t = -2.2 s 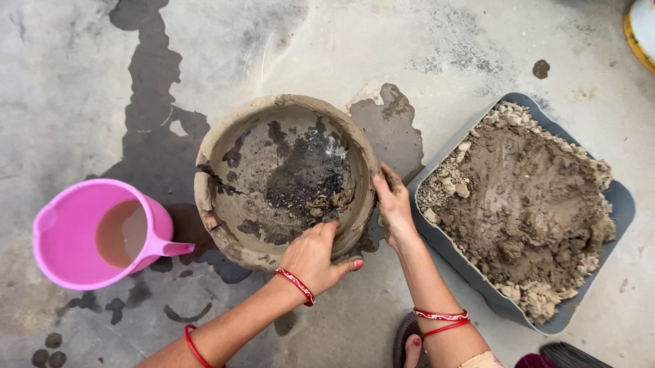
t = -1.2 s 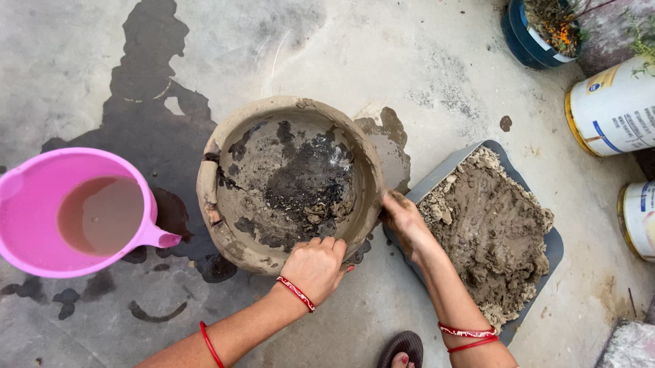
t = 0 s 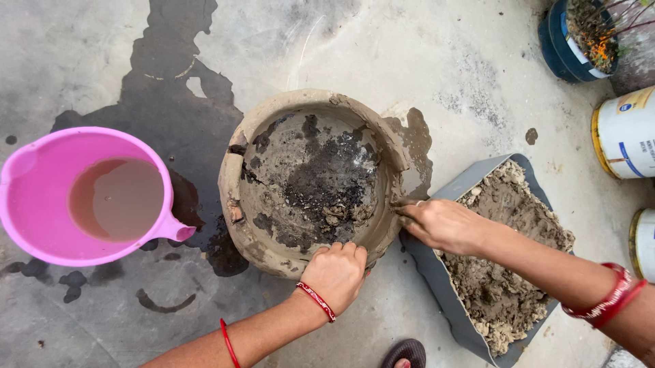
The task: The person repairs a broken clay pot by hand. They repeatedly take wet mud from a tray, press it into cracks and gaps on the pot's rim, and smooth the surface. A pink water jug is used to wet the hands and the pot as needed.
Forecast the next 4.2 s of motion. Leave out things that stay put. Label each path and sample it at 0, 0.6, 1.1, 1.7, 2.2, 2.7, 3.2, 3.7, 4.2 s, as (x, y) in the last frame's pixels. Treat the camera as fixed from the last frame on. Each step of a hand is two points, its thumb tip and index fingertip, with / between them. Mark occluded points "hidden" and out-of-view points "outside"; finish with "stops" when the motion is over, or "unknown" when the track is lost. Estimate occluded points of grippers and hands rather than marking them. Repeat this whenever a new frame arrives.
round clay pot: (312, 184) (300, 177) (305, 179) (312, 178) stops
broken clay rim piece: hidden hidden (380, 251) (415, 221) (414, 215) (409, 215) (412, 210) (397, 216) (394, 215)
left hand: (354, 271)/(352, 264) (357, 272)/(347, 258) (342, 289)/(339, 262) (383, 258)/(367, 224) (400, 216)/(393, 205) (410, 194)/(381, 185) (414, 182)/(396, 181) (413, 193)/(384, 188) (401, 242)/(381, 224)
right hand: (411, 223)/(416, 217) (384, 265)/(384, 239) (377, 259)/(396, 242) (419, 225)/(422, 219) (406, 223)/(424, 219) (409, 226)/(415, 215) (405, 220)/(416, 205) (410, 210)/(399, 197) (409, 211)/(383, 206)

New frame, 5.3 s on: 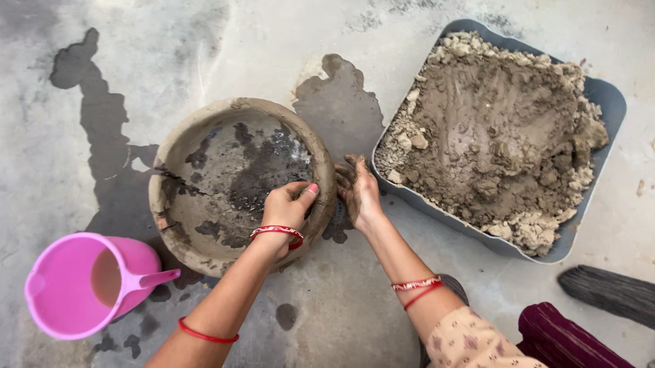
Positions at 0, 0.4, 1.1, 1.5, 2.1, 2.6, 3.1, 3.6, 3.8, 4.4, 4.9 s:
round clay pot: (243, 187) (243, 187) (243, 187) (243, 187) (250, 184) (258, 184) (247, 197) (252, 197) stops
lump of wet mud: hidden hidden hidden hidden hidden hidden (489, 166) (528, 164) (509, 150) (306, 209) (219, 266)
left hand: (315, 187)/(314, 186) (340, 181)/(315, 172) (334, 181)/(319, 177) (335, 179)/(317, 175) (319, 229)/(295, 241) (326, 250)/(307, 244) (345, 210)/(327, 211) (341, 221)/(319, 216) (298, 192)/(291, 195) (167, 171)/(178, 173) (130, 294)/(139, 275)
right hand: (361, 158)/(344, 156) (341, 198)/(348, 185) (347, 150)/(342, 146) (323, 122)/(325, 129) (339, 120)/(338, 116) (521, 118)/(532, 112) (486, 173)/(489, 157) (539, 122)/(529, 128) (527, 118)/(512, 128) (300, 171)/(295, 196) (215, 270)/(213, 264)

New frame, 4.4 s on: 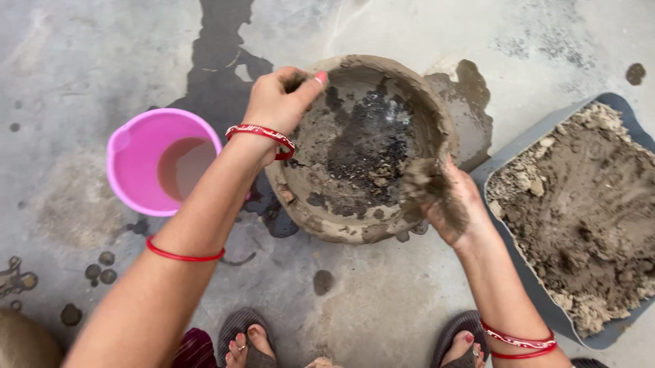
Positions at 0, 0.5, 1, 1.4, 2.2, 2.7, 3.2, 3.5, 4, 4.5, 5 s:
lump of wet mud: (425, 184) (298, 199) (304, 193) (312, 194) (315, 198) (312, 197) (302, 199) (300, 202) (296, 201) (293, 200) (287, 200)
left hand: (329, 79)/(318, 87) (252, 190)/(251, 173) (296, 216)/(277, 215) (280, 209)/(283, 210) (281, 201)/(286, 208) (298, 219)/(285, 214) (295, 213)/(286, 213) (285, 210)/(286, 212) (293, 216)/(278, 213) stops
right hand: (442, 146)/(419, 167) (295, 202)/(290, 194) (299, 196)/(298, 191) (313, 173)/(315, 191) (316, 177)/(323, 192) (328, 195)/(318, 179) (308, 198)/(304, 193) (307, 202)/(306, 193) (312, 200)/(307, 195) (288, 206)/(295, 182) (283, 184)/(284, 172)

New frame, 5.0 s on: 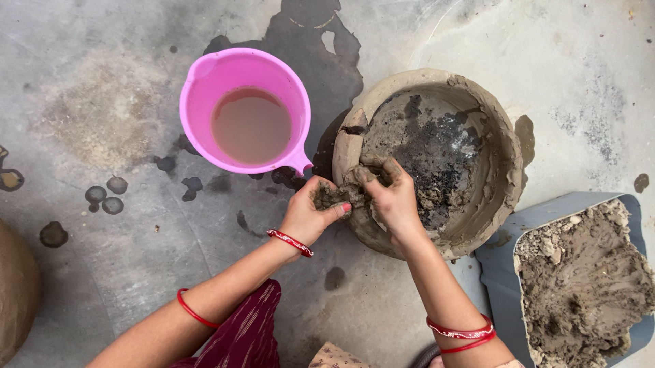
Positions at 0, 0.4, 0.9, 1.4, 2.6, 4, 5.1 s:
pink plastic water jug: (246, 112) (246, 112) (246, 112) (232, 109) (235, 105) stops
lump of wet mud: (354, 189) (363, 185) (365, 186) (371, 188) (370, 186) hidden hidden
left hand: (350, 207)/(336, 196) (321, 148)/(329, 193) (328, 154)/(333, 157) (286, 177)/(287, 182) (367, 248)/(347, 199) (337, 137)/(395, 143) (326, 106)/(352, 97)
right hand: (361, 173)/(362, 161) (383, 179)/(374, 167) (387, 184)/(375, 178) (395, 189)/(387, 192) (398, 186)/(379, 179) (417, 151)/(413, 138) (387, 148)/(380, 131)

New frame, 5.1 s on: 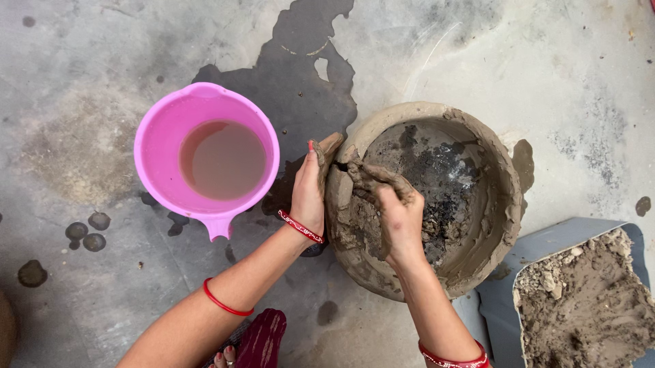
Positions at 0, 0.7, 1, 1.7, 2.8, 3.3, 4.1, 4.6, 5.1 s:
left hand: (309, 147)/(337, 135) (311, 148)/(336, 136) (350, 160)/(340, 138) (329, 159)/(331, 144) (333, 168)/(336, 163) (309, 159)/(333, 157) (328, 181)/(339, 165) (341, 198)/(340, 178) (320, 166)/(338, 156)
right hand: (375, 187)/(367, 170) (363, 179)/(365, 165) (360, 202)/(351, 182) (364, 202)/(352, 177) (385, 183)/(385, 178) (369, 170)/(359, 159) (342, 145)/(338, 141) (417, 176)/(401, 183) (360, 173)/(353, 149)

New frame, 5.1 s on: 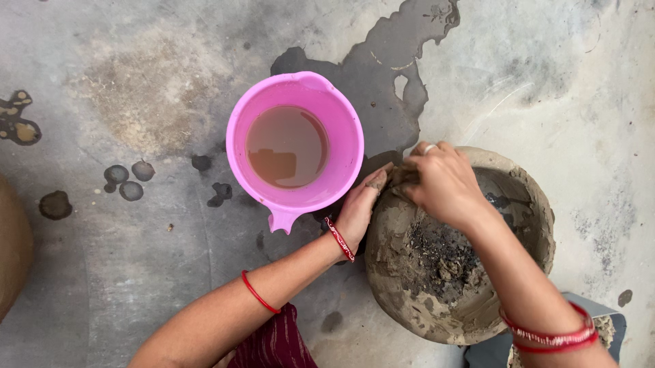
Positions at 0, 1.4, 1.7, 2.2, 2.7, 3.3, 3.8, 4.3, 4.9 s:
left hand: (376, 171)/(387, 166) (408, 191)/(400, 153) (418, 184)/(415, 145) (383, 173)/(386, 167) (370, 184)/(378, 179) (401, 148)/(412, 144) (379, 175)/(376, 154) (410, 279)/(381, 211) (418, 259)/(382, 188)
right hand: (410, 188)/(407, 163) (478, 209)/(434, 198) (499, 209)/(463, 189) (424, 207)/(418, 195) (449, 210)/(428, 208) (441, 216)/(413, 217) (419, 251)/(414, 244) (450, 244)/(416, 233) (434, 250)/(421, 238)

